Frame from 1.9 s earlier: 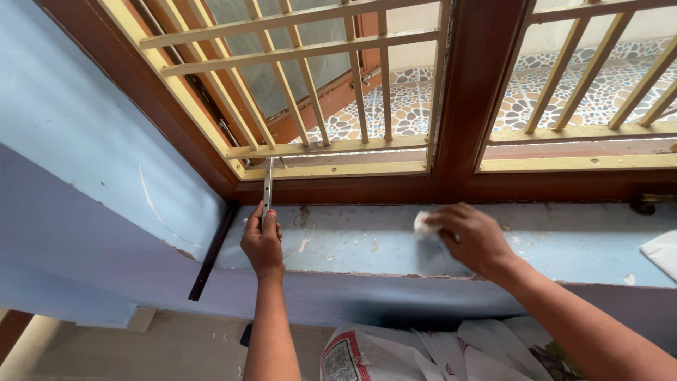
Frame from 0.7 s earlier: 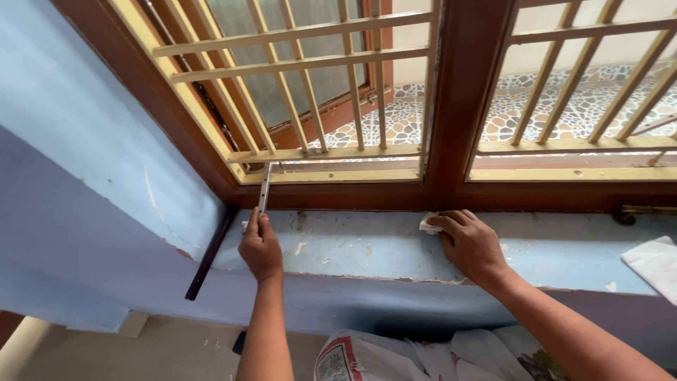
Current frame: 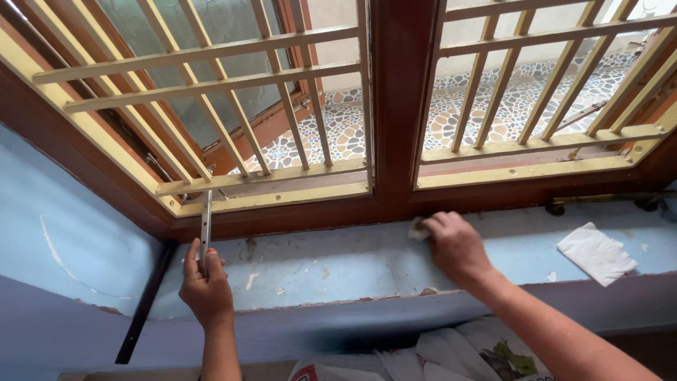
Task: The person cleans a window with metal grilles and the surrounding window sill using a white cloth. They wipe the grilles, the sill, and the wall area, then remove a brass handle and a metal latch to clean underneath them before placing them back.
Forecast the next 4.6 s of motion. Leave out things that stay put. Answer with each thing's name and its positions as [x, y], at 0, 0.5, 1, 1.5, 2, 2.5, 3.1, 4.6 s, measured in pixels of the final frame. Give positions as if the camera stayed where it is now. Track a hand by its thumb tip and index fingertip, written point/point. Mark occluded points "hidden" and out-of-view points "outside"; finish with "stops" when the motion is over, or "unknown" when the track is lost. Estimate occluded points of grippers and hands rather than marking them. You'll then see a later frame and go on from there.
crumpled white cloth: [419, 229] [427, 242] [445, 231] [438, 226] [408, 244] [334, 292] [411, 234] [402, 256]
left hand: [210, 255]/[199, 243] [210, 258]/[190, 247] [210, 257]/[192, 247] [204, 260]/[185, 251] [205, 259]/[190, 250] [206, 256]/[196, 248] [337, 232]/[319, 209] [391, 252]/[387, 236]
right hand: [426, 240]/[416, 229] [443, 248]/[435, 236] [460, 240]/[455, 228] [450, 233]/[441, 219] [416, 250]/[406, 238] [343, 291]/[334, 285] [425, 238]/[414, 227] [397, 264]/[400, 229]

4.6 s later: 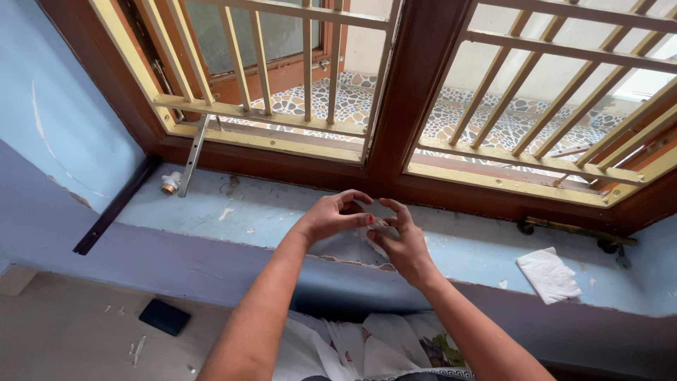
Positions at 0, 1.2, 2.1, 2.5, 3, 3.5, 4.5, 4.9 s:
left hand: [369, 220]/[369, 206] [363, 214]/[363, 212] [359, 226]/[370, 206] [358, 216]/[364, 204] [357, 215]/[363, 194] [354, 226]/[361, 221] [361, 207]/[354, 210] [359, 204]/[354, 210]
right hand: [371, 233]/[383, 202] [371, 232]/[383, 202] [377, 229]/[378, 213] [389, 234]/[385, 222] [391, 237]/[385, 209] [374, 231]/[376, 221] [435, 140]/[430, 134] [416, 142]/[413, 139]

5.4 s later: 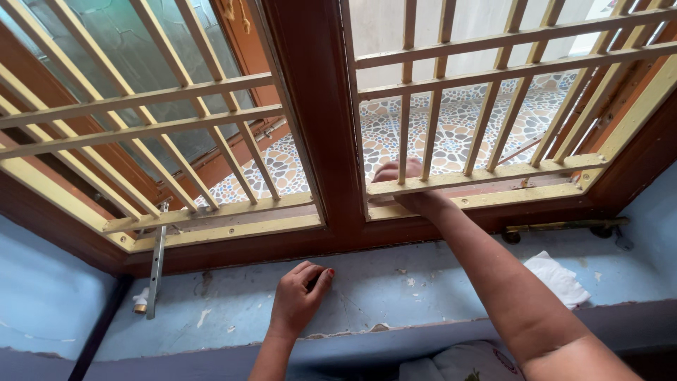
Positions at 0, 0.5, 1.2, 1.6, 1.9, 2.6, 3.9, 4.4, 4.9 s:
left hand: [332, 271]/[328, 275] [331, 270]/[326, 275] [313, 261]/[310, 237] [254, 255]/[235, 240] [254, 255]/[236, 238] [254, 259]/[243, 236] [258, 259]/[252, 237] stops
right hand: [380, 187]/[375, 186] [385, 178]/[389, 173] [371, 192]/[368, 190] [372, 185]/[367, 182] [372, 188]/[367, 184] [376, 190]/[372, 186] [378, 200]/[367, 178] [377, 195]/[363, 181] [385, 191]/[385, 179]

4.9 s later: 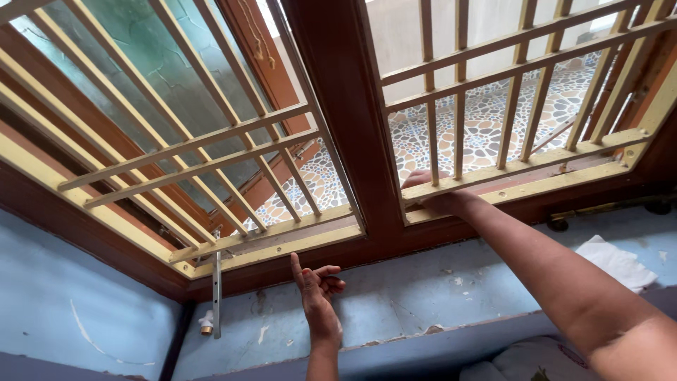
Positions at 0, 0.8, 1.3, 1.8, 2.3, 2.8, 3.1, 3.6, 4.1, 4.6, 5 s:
crumpled white cloth: hidden hidden hidden hidden [466, 189] [492, 180] [502, 173] [518, 173] [525, 173] [493, 218] [493, 244]
left hand: [304, 271]/[293, 253] [319, 262]/[304, 247] [317, 262]/[304, 246] [319, 263]/[309, 245] [318, 265]/[310, 246] [317, 261]/[311, 245] [320, 260]/[313, 244] [321, 261]/[314, 245] [318, 262]/[311, 246] [380, 268]/[367, 246] [484, 252]/[491, 244]
right hand: [413, 195]/[412, 183] [442, 192]/[445, 184] [453, 172]/[451, 174] [466, 179]/[454, 175] [481, 173]/[475, 172] [494, 161]/[484, 160] [503, 162]/[498, 162] [514, 163]/[508, 156] [533, 172]/[518, 170] [513, 226]/[507, 208] [519, 253]/[509, 239]

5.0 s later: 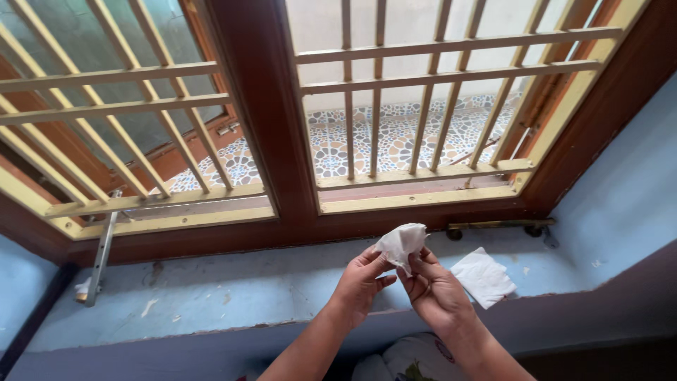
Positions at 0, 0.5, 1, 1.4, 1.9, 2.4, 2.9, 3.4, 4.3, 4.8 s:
crumpled white cloth: [401, 244] [415, 250] [421, 245] [437, 188] [484, 152] [486, 151] hidden hidden hidden hidden
left hand: [390, 249]/[399, 244] [411, 241]/[417, 237] [419, 246]/[421, 239] [426, 195]/[435, 183] [481, 160]/[480, 142] [484, 145]/[487, 137] [492, 172]/[501, 164] [489, 172]/[498, 165] [491, 175]/[501, 167] [493, 168]/[499, 160]
right hand: [421, 256]/[416, 242] [417, 264]/[421, 245] [439, 248]/[436, 239] [522, 219]/[528, 213] [522, 220]/[526, 215] [521, 222]/[526, 216] [519, 221]/[523, 216] stops

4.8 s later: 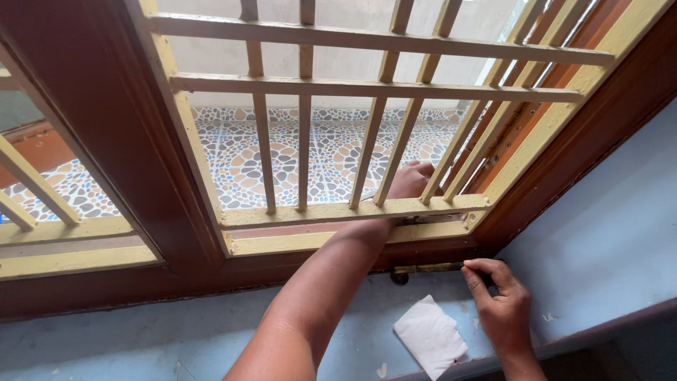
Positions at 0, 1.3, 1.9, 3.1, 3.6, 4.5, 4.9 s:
left hand: [436, 197]/[443, 188] [440, 202]/[450, 186] [409, 180]/[411, 169] [415, 198]/[416, 191] [434, 203]/[438, 189] [385, 199]/[386, 189] [381, 198]/[377, 199]

